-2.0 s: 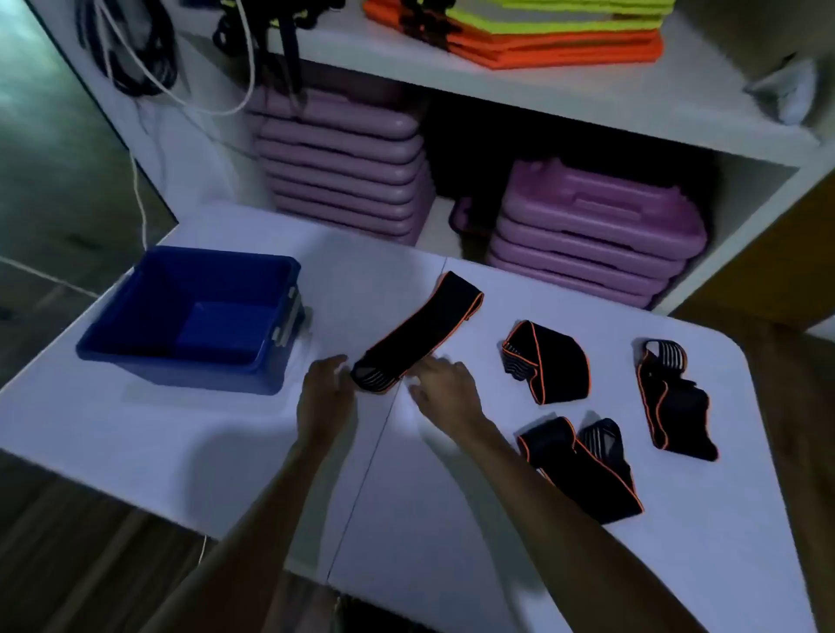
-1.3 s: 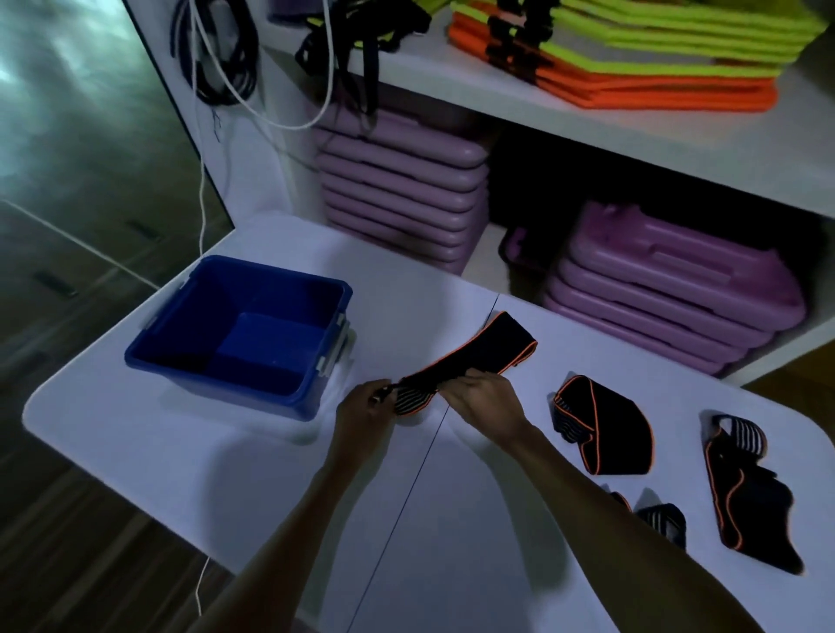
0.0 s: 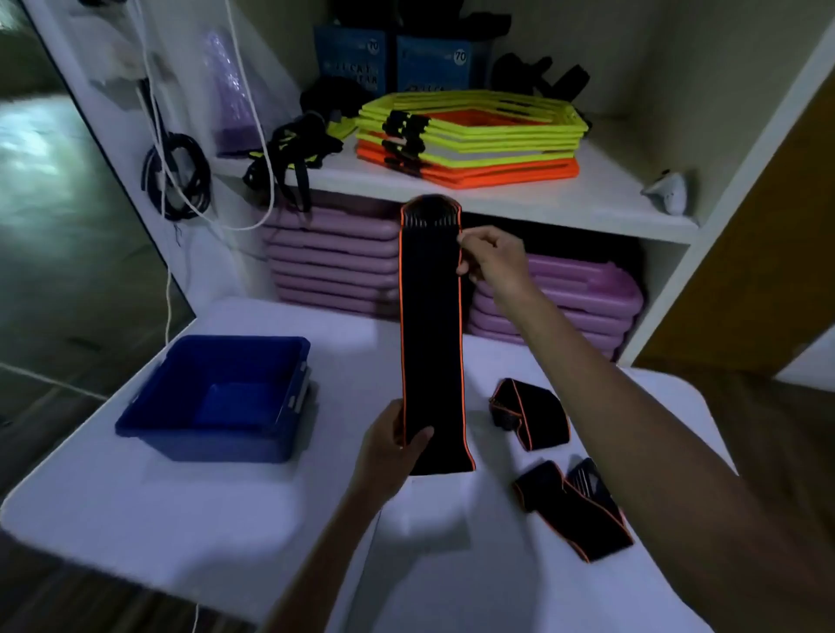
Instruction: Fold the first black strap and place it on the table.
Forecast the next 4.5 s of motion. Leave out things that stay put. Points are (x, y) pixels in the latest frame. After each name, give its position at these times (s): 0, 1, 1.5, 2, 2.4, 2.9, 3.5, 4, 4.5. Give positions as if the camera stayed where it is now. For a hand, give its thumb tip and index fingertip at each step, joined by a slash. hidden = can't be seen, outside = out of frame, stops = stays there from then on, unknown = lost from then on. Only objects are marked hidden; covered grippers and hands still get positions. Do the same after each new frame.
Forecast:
black strap with orange trim: (433, 337) (435, 513) (436, 506) stops
black strap with orange trim: (577, 510) (577, 510) (577, 510) (573, 508) (570, 502) (548, 498) (542, 504) (524, 499) (539, 525)
left hand: (429, 431)/(423, 416) (414, 572)/(412, 532) (481, 527)/(477, 513) (540, 494)/(527, 474) (525, 479)/(520, 480) (504, 509)/(507, 510) (498, 535)/(496, 532) (502, 564)/(502, 557) (522, 620)/(514, 616)
right hand: (465, 243)/(460, 244) (441, 527)/(448, 488) (531, 535)/(528, 523) (618, 545)/(625, 534) (626, 526)/(626, 524) (555, 526)/(530, 544) (595, 475)/(595, 478) (540, 450)/(547, 464) (568, 460)/(562, 461)

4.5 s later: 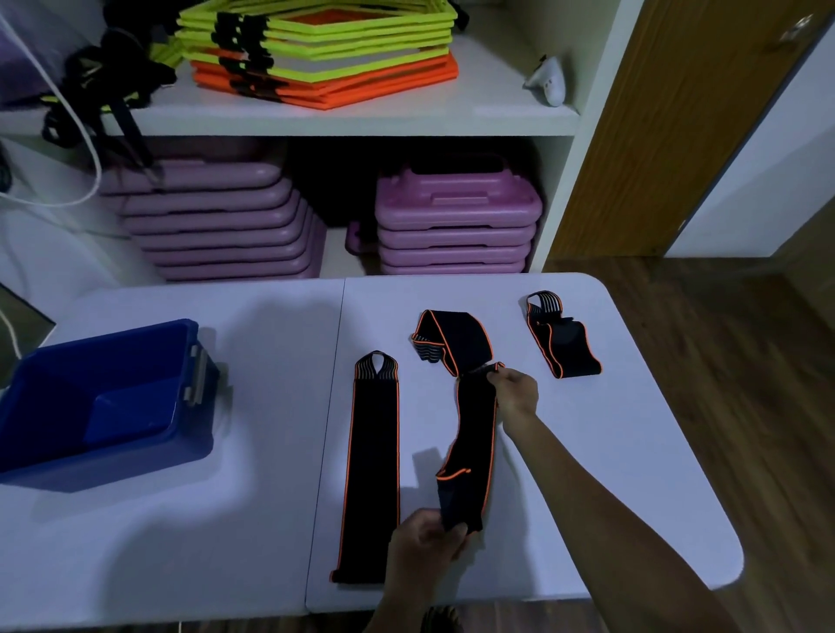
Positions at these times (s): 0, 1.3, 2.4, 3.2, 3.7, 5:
black strap with orange trim: (474, 444) (467, 316) (362, 462) (367, 486) (364, 464) (372, 475)
left hand: (466, 534)/(458, 533) (463, 313)/(464, 313) (338, 588)/(338, 583) (335, 575)/(342, 584) (321, 584)/(332, 590) (342, 570)/(337, 572)
right hand: (491, 377)/(486, 380) (493, 258)/(499, 253) (371, 366)/(374, 365) (394, 408)/(394, 409) (391, 374)/(392, 375) (394, 385)/(402, 400)

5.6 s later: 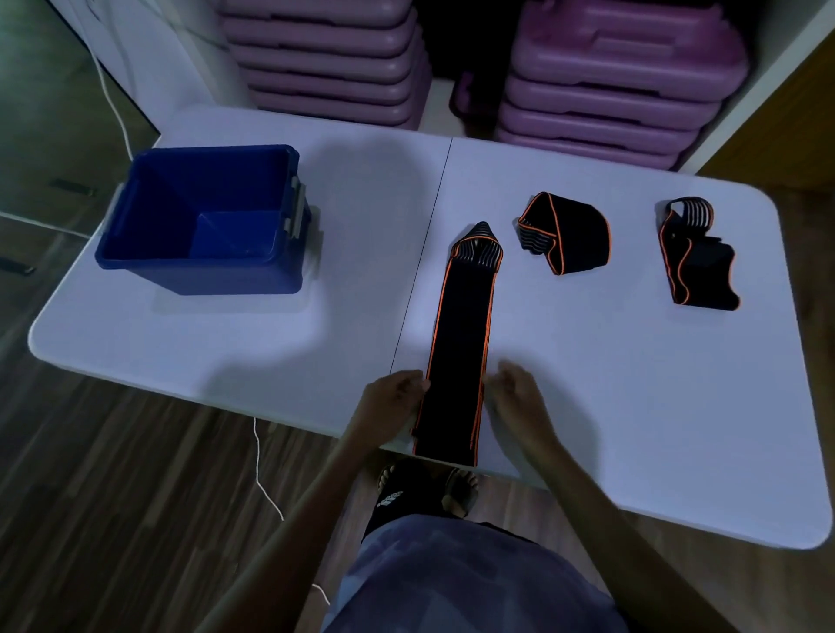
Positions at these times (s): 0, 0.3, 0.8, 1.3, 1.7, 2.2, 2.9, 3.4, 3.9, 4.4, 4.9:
black strap with orange trim: (462, 342) (466, 337) (466, 338) (467, 328) (466, 335) (467, 332) (468, 325) (469, 321) (473, 329) (466, 338) (472, 340)
black strap with orange trim: (461, 345) (466, 340) (466, 340) (466, 330) (466, 336) (466, 333) (468, 327) (468, 323) (473, 331) (466, 338) (471, 340)
left hand: (425, 383)/(428, 384) (431, 388)/(442, 408) (436, 459)/(444, 420) (441, 403)/(440, 384) (449, 443)/(447, 415) (441, 406)/(436, 386) (447, 411)/(446, 388) (453, 386)/(446, 361) (447, 363)/(429, 393) (456, 406)/(445, 364) (441, 344)/(436, 357)
right hand: (481, 373)/(489, 395) (492, 384)/(487, 414) (471, 457)/(466, 429) (479, 399)/(475, 399) (478, 444)/(475, 426) (480, 410)/(478, 397) (488, 402)/(480, 394) (483, 407)/(483, 366) (488, 357)/(503, 387) (490, 403)/(484, 355) (486, 363)/(509, 377)

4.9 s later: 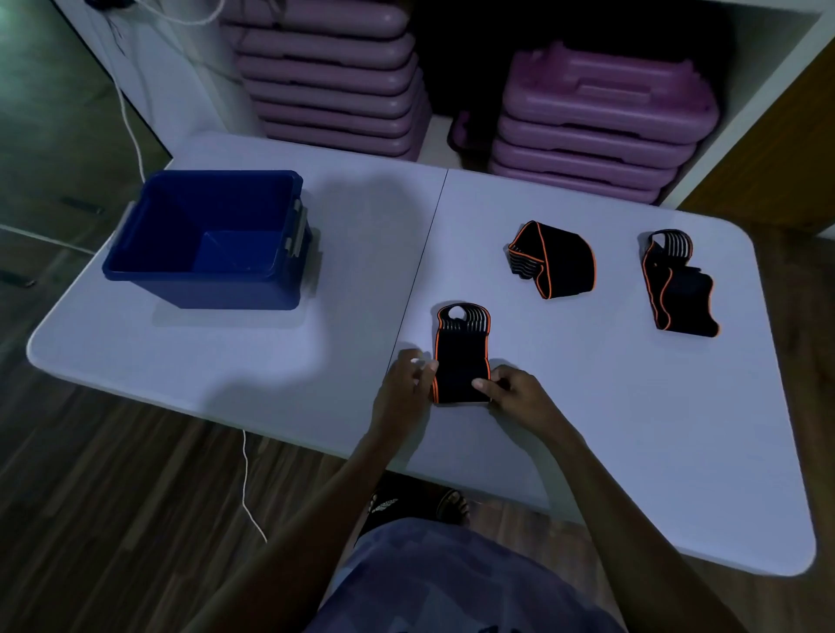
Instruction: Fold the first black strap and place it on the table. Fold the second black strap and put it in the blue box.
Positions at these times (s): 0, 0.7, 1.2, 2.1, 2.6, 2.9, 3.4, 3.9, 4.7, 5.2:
black strap with orange trim: (462, 359) (465, 364) (411, 357) (195, 341) (178, 344) stops
black strap with orange trim: (462, 359) (465, 364) (411, 357) (195, 341) (178, 344) stops
black strap with orange trim: (552, 260) (552, 260) (552, 260) (552, 260) (552, 260) (552, 260) (550, 265) (542, 291) (531, 280) (533, 280)
left hand: (431, 361)/(427, 374) (436, 357)/(422, 387) (376, 352)/(378, 359) (135, 338)/(133, 327) (418, 296)/(428, 297) (513, 270)/(511, 277) (555, 227)/(544, 254) (549, 222)/(528, 242) (527, 209)/(532, 198) (533, 186)/(543, 190)
right hand: (475, 381)/(497, 396) (473, 391)/(478, 375) (415, 387)/(422, 375) (178, 358)/(207, 339) (474, 318)/(464, 319) (586, 283)/(590, 281) (583, 261)/(578, 259) (572, 261)/(565, 264) (556, 307)/(552, 313) (554, 326)/(550, 330)

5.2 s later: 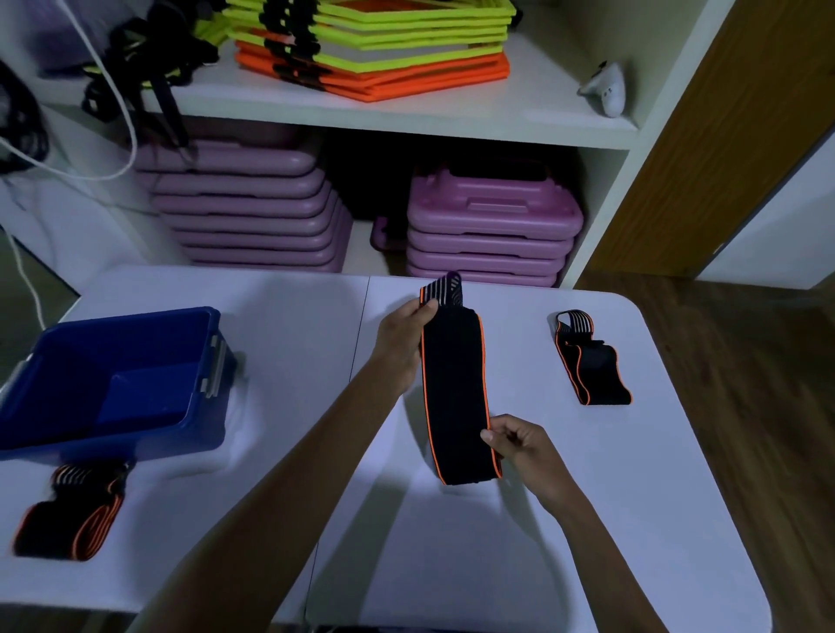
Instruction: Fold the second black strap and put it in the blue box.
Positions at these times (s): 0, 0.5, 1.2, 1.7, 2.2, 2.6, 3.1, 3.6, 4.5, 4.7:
black strap with orange trim: (457, 385) (458, 354) (467, 344) (459, 317) (474, 329) (468, 354) (439, 457) (436, 476) stops
left hand: (437, 306)/(447, 308) (449, 282)/(449, 282) (462, 275)/(432, 302) (439, 300)/(439, 290) (455, 362)/(453, 369) (449, 469)/(450, 468) (417, 531)/(392, 538) (434, 500)/(424, 433) (550, 345)/(552, 352) (564, 333)/(553, 347)
right hand: (482, 432)/(478, 438) (491, 392)/(487, 389) (468, 291)/(461, 278) (490, 279)/(489, 289) (500, 263)/(508, 267) (486, 274)/(493, 276) (457, 382)/(457, 382) (442, 515)/(454, 443) (607, 351)/(626, 363) (603, 347)/(616, 363)

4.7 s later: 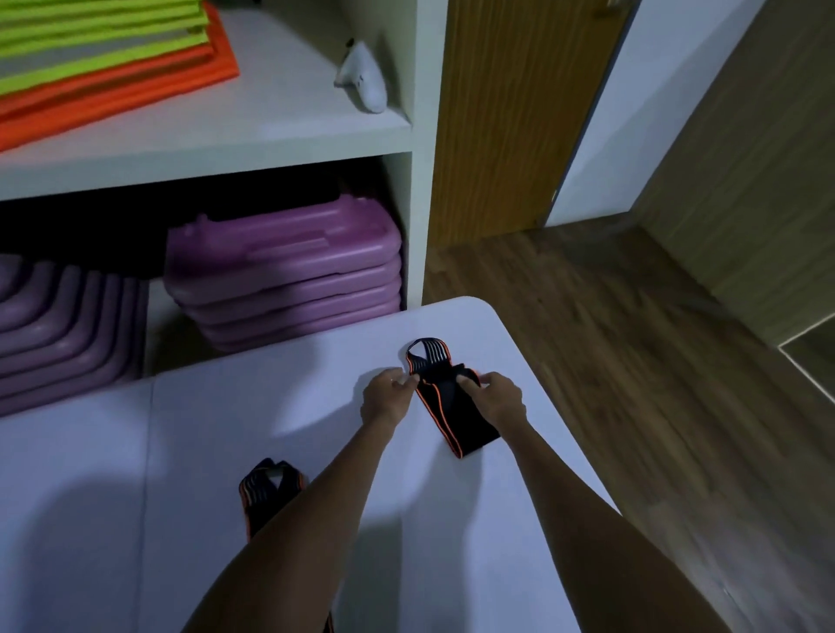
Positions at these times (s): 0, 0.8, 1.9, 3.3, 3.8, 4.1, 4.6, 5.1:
black strap with orange trim: (451, 401) (383, 406) (91, 596) outside outside outside outside outside
left hand: (415, 375)/(408, 395) (342, 325)/(346, 327) (202, 512)/(190, 547) outside outside outside outside outside
right hand: (461, 376)/(481, 382) (434, 515)/(427, 507) (119, 352)/(145, 356) (113, 368)/(129, 375) (268, 514)/(276, 514) (290, 508)/(299, 512) (291, 511)/(296, 515) (294, 493)/(311, 495)

